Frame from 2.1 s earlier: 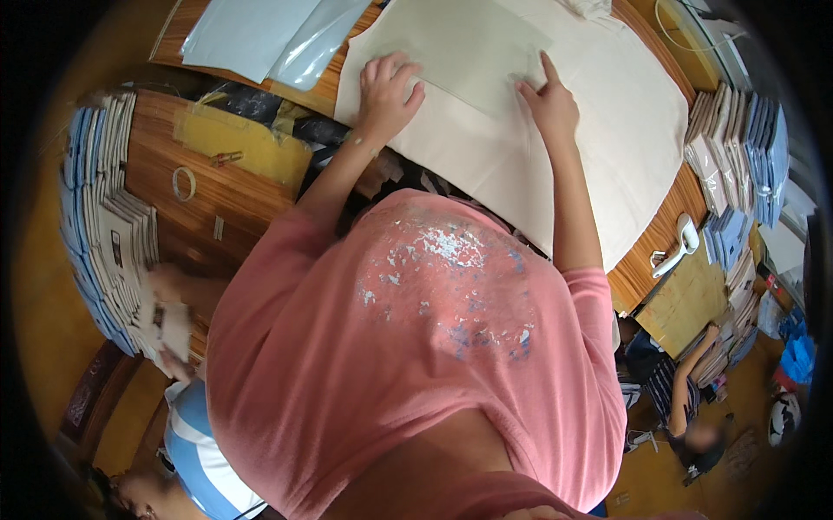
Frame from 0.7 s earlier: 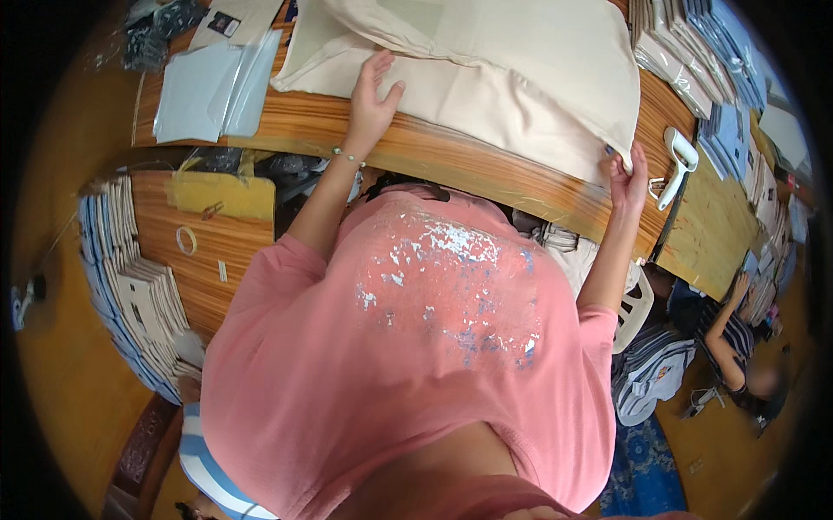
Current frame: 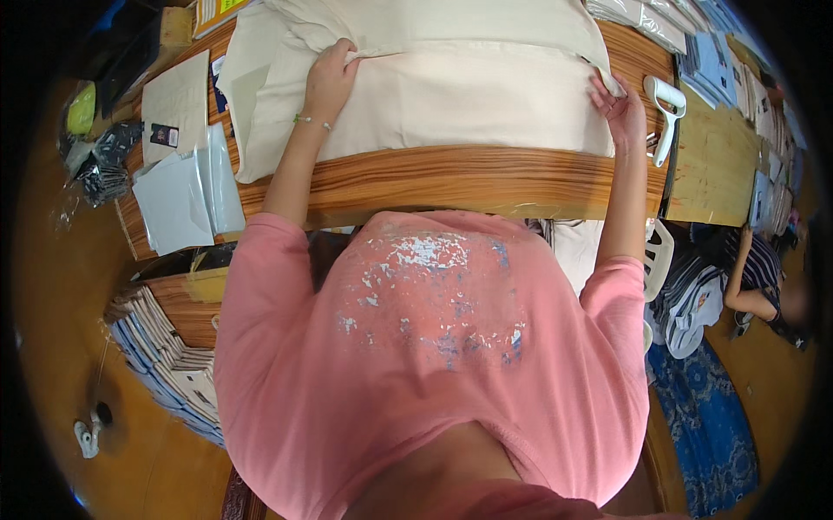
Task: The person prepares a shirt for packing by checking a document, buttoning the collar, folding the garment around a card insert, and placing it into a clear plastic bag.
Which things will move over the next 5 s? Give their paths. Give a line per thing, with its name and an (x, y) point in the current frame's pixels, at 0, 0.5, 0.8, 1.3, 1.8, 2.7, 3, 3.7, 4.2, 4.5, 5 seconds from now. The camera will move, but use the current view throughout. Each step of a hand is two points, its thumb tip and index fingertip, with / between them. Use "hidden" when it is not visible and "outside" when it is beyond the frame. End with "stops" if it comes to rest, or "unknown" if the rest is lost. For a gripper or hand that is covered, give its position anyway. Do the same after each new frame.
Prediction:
cream button shirt: (429, 75) (432, 77) (429, 99) (384, 115) (366, 110) (417, 130) (422, 126) (439, 110) (439, 174) (445, 172) (578, 223)
left hand: (359, 60)/(353, 52) (358, 65)/(358, 54) (365, 111)/(365, 100) (282, 121)/(263, 111) (303, 132)/(279, 111) (278, 176)/(288, 167) (271, 189)/(278, 179) (294, 20)/(280, 21) (264, 168)/(252, 153) (372, 190)/(363, 168) (532, 148)/(551, 135)
right hand: (624, 84)/(610, 76) (551, 92)/(571, 72) (554, 143)/(573, 121) (283, 30)/(288, 16) outside (541, 169)/(537, 156) (539, 178)/(534, 165) (581, 32)/(582, 23) (621, 158)/(620, 148) (611, 180)/(606, 169) (649, 499)/(650, 496)

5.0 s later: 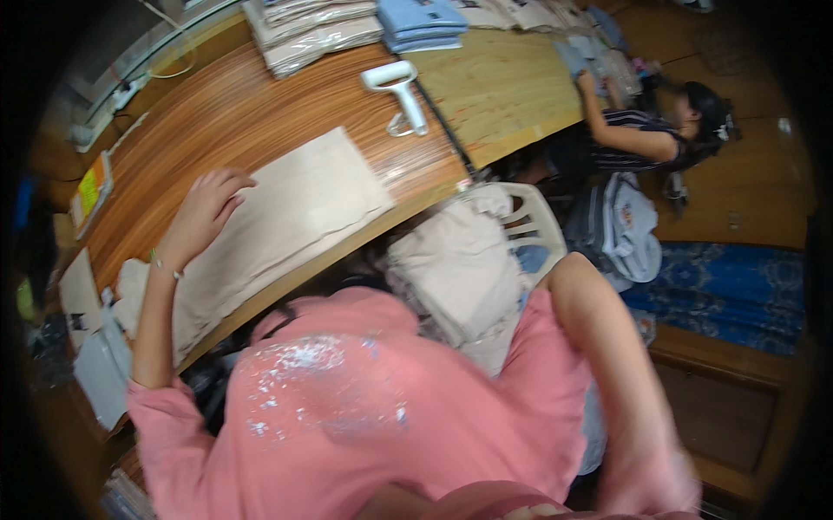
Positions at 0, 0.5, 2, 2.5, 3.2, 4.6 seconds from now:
cream button shirt: (267, 227) (267, 227) (179, 310) (167, 316) (219, 270) (207, 275)
left hand: (241, 205)/(250, 186) (411, 262)/(421, 260) (126, 329)/(126, 320) (162, 304)/(173, 298) (135, 303)/(128, 297) (274, 233)/(236, 210)
right hand: (684, 437)/(682, 432) (670, 466)/(674, 464) (153, 316)/(147, 308) (183, 253)/(186, 232) (285, 185)/(286, 173) (318, 237)/(308, 207)

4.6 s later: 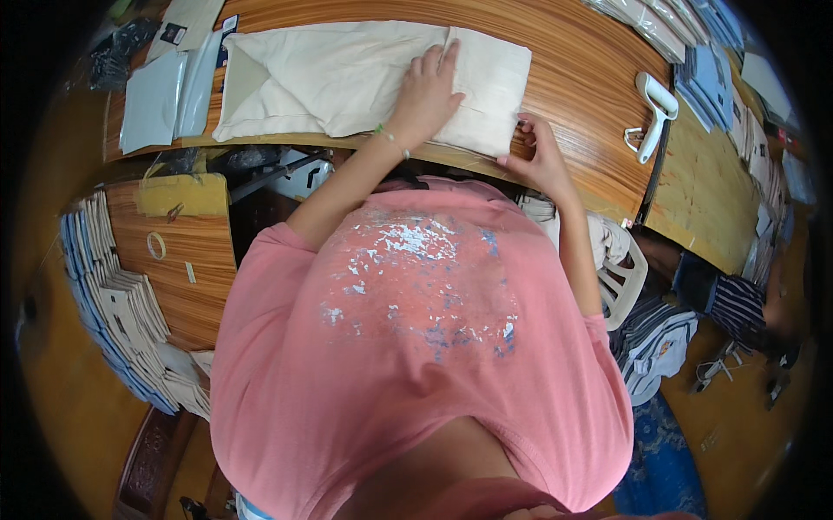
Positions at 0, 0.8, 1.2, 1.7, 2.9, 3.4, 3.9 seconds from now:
cream button shirt: (377, 81) (376, 104) (379, 79) (380, 79) (371, 72) stops
left hand: (474, 105)/(458, 53) (384, 117)/(412, 110) (287, 76)/(280, 61) (288, 62)/(290, 55) (322, 90)/(308, 94) (321, 92)/(316, 101) (328, 91)/(307, 92)
right hand: (508, 146)/(521, 115) (472, 82)/(445, 78) (400, 8)/outside (399, 15)/(406, 20) (381, 1)/outside (384, 1)/outside (383, 10)/outside

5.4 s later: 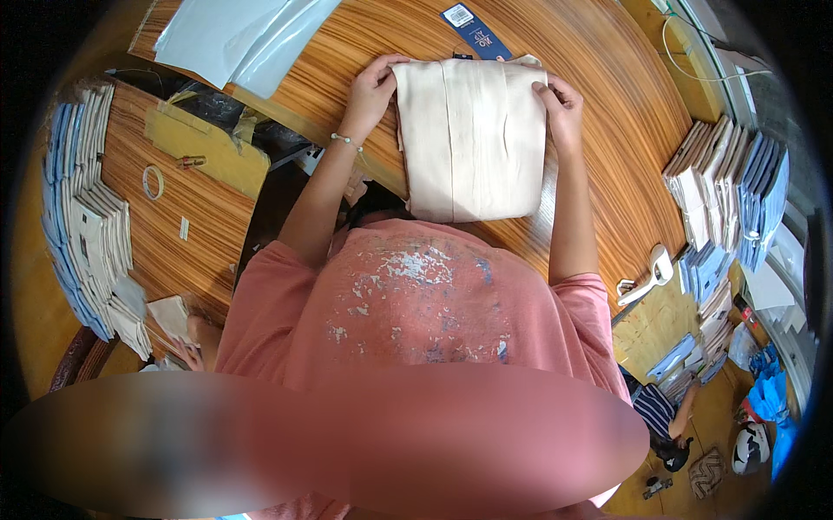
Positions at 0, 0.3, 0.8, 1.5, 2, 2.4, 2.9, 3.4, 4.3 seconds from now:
cream button shirt: (471, 140) (465, 138) (468, 136) (472, 136) (469, 136) (470, 134) (466, 130) (543, 165) (491, 160)
navy and white hang tag: (475, 31) (475, 31) (475, 31) (475, 31) (475, 31) (475, 31) (475, 31) (595, 145) (515, 185)
left hand: (397, 71)/(402, 68) (391, 69)/(398, 65) (394, 82)/(405, 84) (414, 129)/(411, 131) (401, 112)/(397, 118) (398, 63)/(393, 58) (411, 60)/(399, 48) (440, 143)/(459, 139) (403, 187)/(397, 182)
right hand: (534, 87)/(530, 78) (532, 83)/(529, 61) (529, 91)/(534, 86) (533, 106)/(531, 98) (528, 102)/(538, 101) (522, 77)/(527, 77) (522, 68)/(530, 65) (580, 267)/(582, 254) (484, 251)/(486, 257)

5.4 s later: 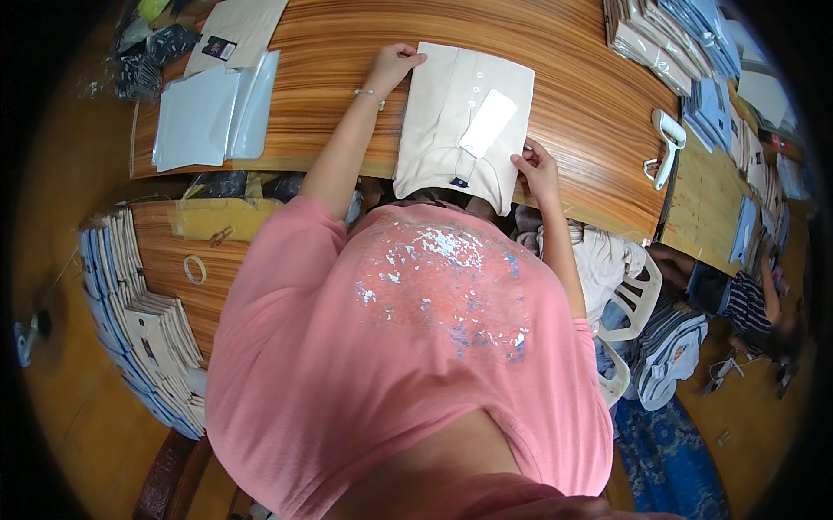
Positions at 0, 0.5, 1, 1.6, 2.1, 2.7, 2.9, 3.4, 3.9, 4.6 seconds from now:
cream button shirt: (462, 123) (463, 125) (461, 126) (461, 127) (457, 107) stops
navy and white hang tag: (488, 122) (488, 122) (488, 122) (488, 122) (473, 103) (484, 114) stops
clear plastic bag: hidden hidden hidden hidden hidden (255, 95) (257, 88) (251, 89) (291, 90) (318, 138)
left hand: (425, 57)/(417, 59) (426, 58)/(418, 52) (419, 56)/(414, 46) (465, 105)/(455, 79) (459, 117)/(462, 114) (246, 107)/(223, 104) (250, 108)/(233, 102) (252, 124)/(257, 122) (225, 79)/(263, 44) (321, 120)/(304, 106)
right hand: (512, 157)/(518, 140) (509, 158)/(516, 142) (508, 157)/(516, 140) (508, 153)/(515, 138) (491, 127)/(496, 107) (508, 103)/(505, 83) (404, 121)/(393, 106) (261, 103)/(263, 62) (343, 100)/(341, 103) (308, 84)/(284, 72)

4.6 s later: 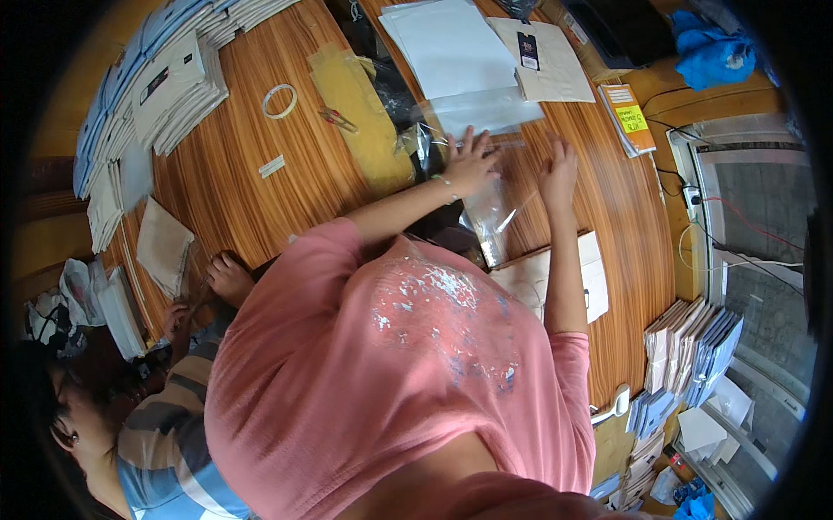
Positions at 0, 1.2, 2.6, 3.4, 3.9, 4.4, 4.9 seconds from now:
clear plastic bag: (495, 188) (546, 179) (523, 117) (523, 117) hidden hidden hidden
stack of white paper sheets: (449, 49) (449, 49) (439, 28) (436, 25) (445, 26) (440, 38) (457, 57)
left hand: (496, 175)/(500, 152) (477, 88)/(488, 86) (501, 85)/(497, 83) (478, 75)/(476, 76) (487, 71)/(486, 74) (462, 15)/(462, 7) (438, 24)/(424, 12)
right hand: (534, 158)/(539, 133) (490, 150)/(507, 133) (488, 91)/(498, 80) (484, 105)/(487, 92) (445, 80)/(458, 62) (430, 60)/(443, 44) (428, 59)/(440, 44)

